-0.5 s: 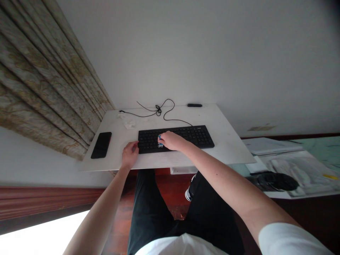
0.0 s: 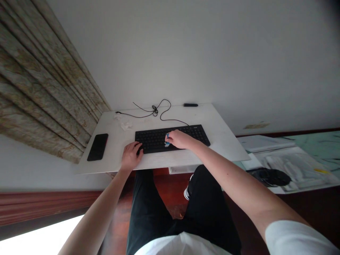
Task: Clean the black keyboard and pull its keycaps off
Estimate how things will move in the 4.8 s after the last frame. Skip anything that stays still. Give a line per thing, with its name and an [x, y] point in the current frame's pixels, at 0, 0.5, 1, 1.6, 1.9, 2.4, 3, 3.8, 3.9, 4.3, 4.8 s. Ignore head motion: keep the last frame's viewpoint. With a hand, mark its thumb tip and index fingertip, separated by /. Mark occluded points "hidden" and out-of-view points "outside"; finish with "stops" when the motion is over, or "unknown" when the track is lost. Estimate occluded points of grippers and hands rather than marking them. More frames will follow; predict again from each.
small blue cleaning brush: [167, 139] [176, 138] [184, 138] [187, 137] [197, 136] [206, 135] [206, 134] [215, 134] [217, 133] [220, 140] [222, 142]
left hand: [141, 150]/[142, 145] [162, 151]/[165, 145] [164, 152]/[166, 145] [164, 152]/[166, 145] [164, 152]/[166, 145] [164, 152]/[166, 145] [164, 152]/[167, 145] [146, 149]/[149, 144] [137, 148]/[137, 142] [140, 155]/[137, 142] [139, 152]/[136, 142]
right hand: [165, 140]/[165, 144] [174, 139]/[174, 143] [181, 139]/[181, 142] [186, 139]/[185, 143] [194, 137]/[193, 141] [205, 136]/[202, 140] [207, 135]/[203, 139] [214, 134]/[210, 137] [215, 134]/[212, 137] [217, 140]/[214, 141] [215, 143]/[212, 142]

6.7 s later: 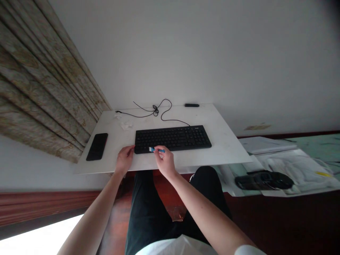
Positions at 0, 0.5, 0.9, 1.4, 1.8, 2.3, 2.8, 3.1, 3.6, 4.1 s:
small blue cleaning brush: [157, 150] [150, 151] [144, 152] [140, 153] [177, 151] [155, 151] [205, 148] [198, 149] [180, 148] [199, 148]
left hand: [132, 150]/[135, 146] [130, 151]/[135, 147] [127, 153]/[134, 148] [129, 152]/[135, 148] [136, 151]/[137, 146] [139, 152]/[139, 146] stops
right hand: [155, 151]/[153, 150] [147, 152]/[145, 152] [144, 153]/[141, 152] [140, 154]/[136, 153] [176, 151]/[174, 150] [155, 152]/[153, 152] [204, 147]/[202, 146] [195, 148]/[193, 147] [180, 149]/[177, 148] [198, 148]/[196, 147]

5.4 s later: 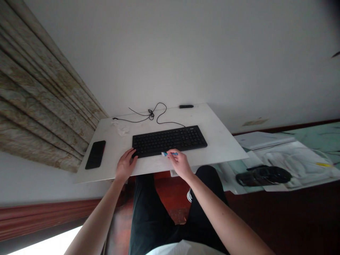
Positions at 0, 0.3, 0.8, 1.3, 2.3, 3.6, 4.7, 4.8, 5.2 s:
small blue cleaning brush: [169, 154] [163, 152] [205, 147] [160, 156] [218, 144] [170, 156] [136, 147] [132, 148] [148, 146]
right hand: [169, 152]/[168, 153] [163, 151]/[160, 152] [204, 147]/[202, 146] [159, 156]/[155, 155] [214, 144]/[211, 143] [171, 157]/[168, 156] [134, 148]/[133, 149] [131, 149]/[130, 150] [148, 146]/[146, 148]

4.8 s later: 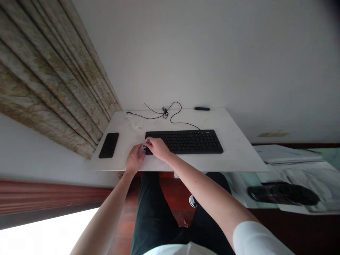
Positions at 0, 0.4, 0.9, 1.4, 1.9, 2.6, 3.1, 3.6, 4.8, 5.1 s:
small blue cleaning brush: [146, 144] [161, 143] [195, 143] [242, 142] [162, 137] [174, 141] [223, 139] [169, 131] [166, 138] [191, 137]
right hand: [145, 144]/[144, 145] [162, 144]/[159, 146] [194, 144]/[193, 146] [237, 143]/[237, 145] [160, 137]/[158, 139] [174, 141]/[173, 143] [224, 140]/[222, 142] [167, 131]/[166, 133] [166, 138]/[165, 140] [190, 138]/[189, 140]

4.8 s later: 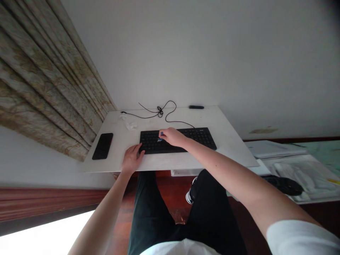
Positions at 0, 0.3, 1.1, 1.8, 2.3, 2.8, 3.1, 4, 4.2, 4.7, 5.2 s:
small blue cleaning brush: [161, 137] [185, 136] [224, 131] [140, 130] [152, 132] [176, 132] [192, 130] [181, 122] [145, 126] [143, 130] [160, 130]
right hand: [160, 137]/[159, 139] [184, 136]/[183, 138] [220, 132]/[220, 135] [139, 132]/[138, 133] [151, 133]/[150, 135] [174, 133]/[173, 135] [191, 131]/[190, 133] [179, 123]/[178, 125] [144, 126]/[144, 128] [142, 131]/[141, 133] [159, 131]/[158, 133]

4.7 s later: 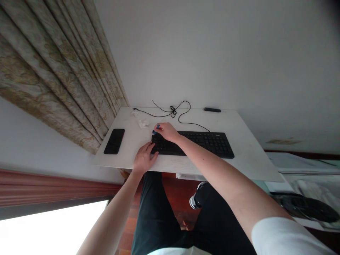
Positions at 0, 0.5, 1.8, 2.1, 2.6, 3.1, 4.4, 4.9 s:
small blue cleaning brush: [156, 129] [174, 131] [205, 121] [162, 121] [165, 126] [200, 127] [228, 129] [232, 131]
right hand: [155, 130]/[154, 132] [173, 131]/[172, 134] [201, 122]/[200, 124] [160, 121]/[159, 123] [165, 126]/[164, 127] [200, 127]/[199, 128] [227, 131]/[225, 130] [231, 132]/[229, 131]

